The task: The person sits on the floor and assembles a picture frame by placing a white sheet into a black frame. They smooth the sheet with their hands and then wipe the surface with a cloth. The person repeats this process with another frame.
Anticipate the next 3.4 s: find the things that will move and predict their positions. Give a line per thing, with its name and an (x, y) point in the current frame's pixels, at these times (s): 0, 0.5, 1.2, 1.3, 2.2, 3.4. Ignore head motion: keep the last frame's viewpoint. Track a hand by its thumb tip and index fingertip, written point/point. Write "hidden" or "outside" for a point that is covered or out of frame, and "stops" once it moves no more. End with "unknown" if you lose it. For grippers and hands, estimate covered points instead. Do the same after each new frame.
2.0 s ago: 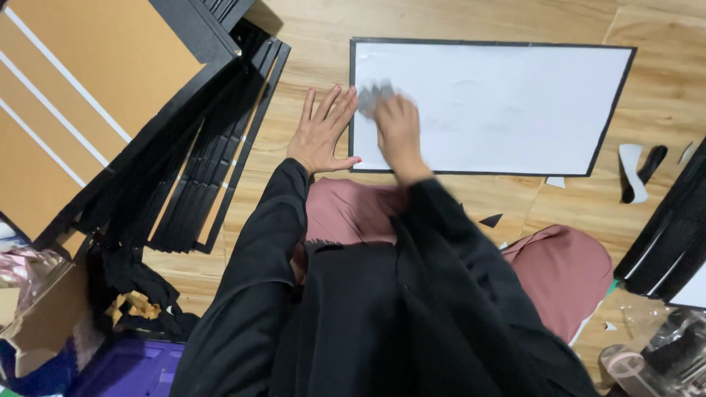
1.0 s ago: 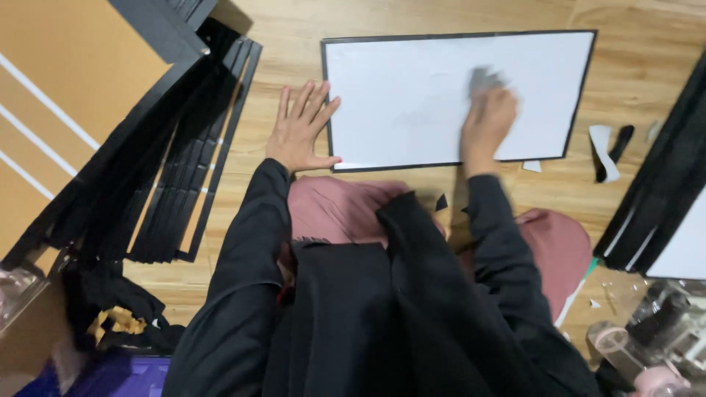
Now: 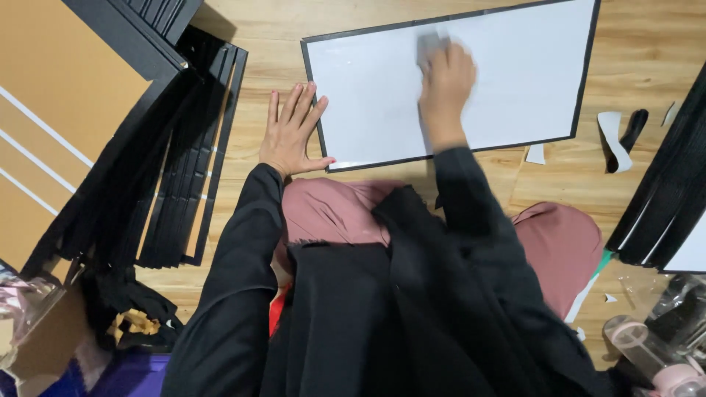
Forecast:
gray cloth: (434, 50) (443, 82) (433, 35) (431, 94) (480, 60) (498, 48)
right hand: (429, 67)/(433, 65) (440, 87)/(438, 86) (437, 61)/(432, 51) (433, 107)/(430, 91) (478, 64)/(478, 50) (488, 72)/(491, 63)

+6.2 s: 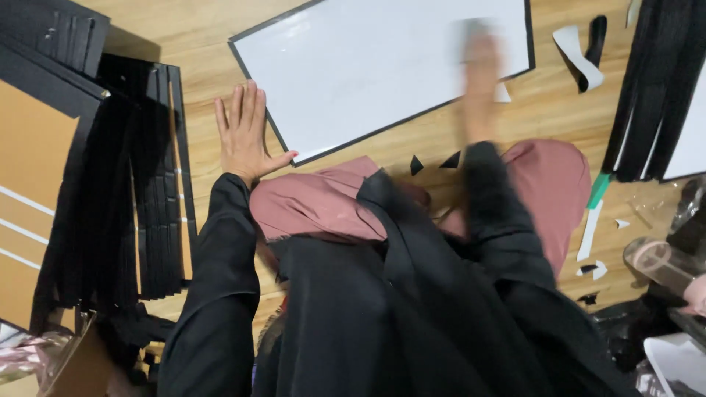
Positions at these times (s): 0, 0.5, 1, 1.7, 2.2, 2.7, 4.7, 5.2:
gray cloth: (473, 41) (333, 110) (326, 90) (304, 91) outside outside outside (237, 64)
left hand: (301, 148)/(262, 88) (301, 145)/(263, 84) (273, 124)/(263, 85) (285, 130)/(258, 83) (286, 135)/(261, 87) (287, 134)/(261, 87) (281, 137)/(257, 87) (284, 132)/(240, 86)
right hand: (472, 75)/(478, 43) (345, 147)/(342, 105) (334, 125)/(326, 99) (316, 116)/(303, 93) outside (469, 5)/outside (489, 14)/outside (262, 91)/(235, 71)

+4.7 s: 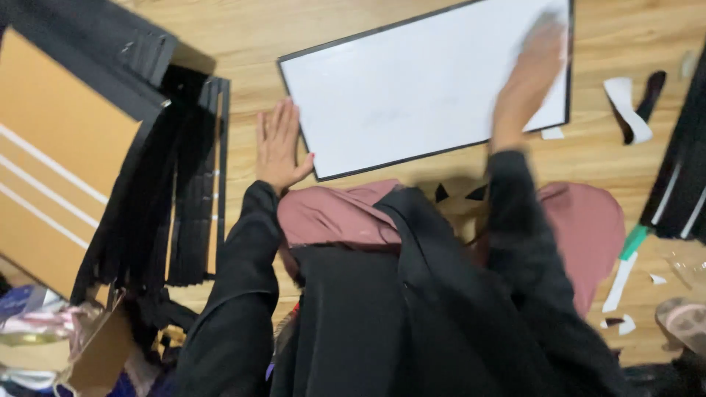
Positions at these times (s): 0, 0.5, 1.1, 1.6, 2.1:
gray cloth: (546, 30) (283, 83) (480, 41) (349, 84) (405, 49)
left hand: (314, 152)/(298, 105) (317, 147)/(283, 103) (326, 165)/(303, 107) (323, 163)/(292, 102) (324, 162)/(291, 101)
right hand: (531, 56)/(542, 30) (302, 109)/(281, 89) (478, 70)/(493, 46) (362, 100)/(346, 87) (399, 69)/(392, 51)

